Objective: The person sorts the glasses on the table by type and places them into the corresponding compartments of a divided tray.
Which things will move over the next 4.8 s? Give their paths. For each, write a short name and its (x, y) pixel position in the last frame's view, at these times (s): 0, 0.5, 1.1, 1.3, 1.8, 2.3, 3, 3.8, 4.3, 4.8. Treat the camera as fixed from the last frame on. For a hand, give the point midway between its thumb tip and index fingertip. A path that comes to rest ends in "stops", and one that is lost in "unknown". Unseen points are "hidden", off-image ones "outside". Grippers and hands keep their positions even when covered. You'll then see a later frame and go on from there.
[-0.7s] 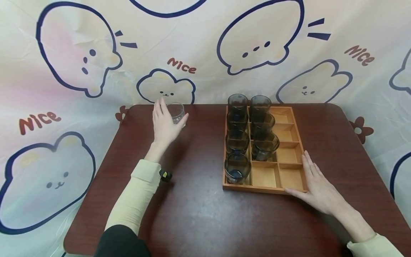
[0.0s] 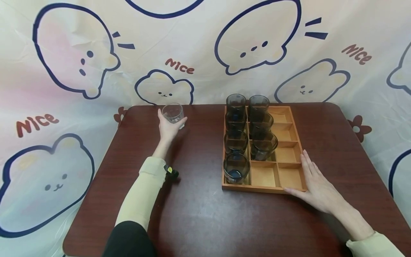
clear faceted glass: (174, 116) (174, 115) (183, 115) (190, 112) (208, 107) (241, 96) (280, 95) (288, 100) (286, 105) (286, 109)
left hand: (168, 112) (170, 113) (178, 110) (186, 106) (203, 100) (238, 91) (273, 88) (283, 95) (279, 104) (279, 107)

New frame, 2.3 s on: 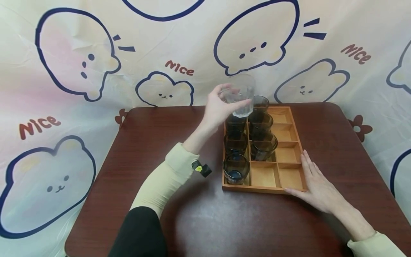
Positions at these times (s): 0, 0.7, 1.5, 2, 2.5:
clear faceted glass: (240, 96) (279, 96) (287, 100) (285, 105) (285, 109)
left hand: (237, 92) (272, 89) (282, 95) (279, 104) (278, 108)

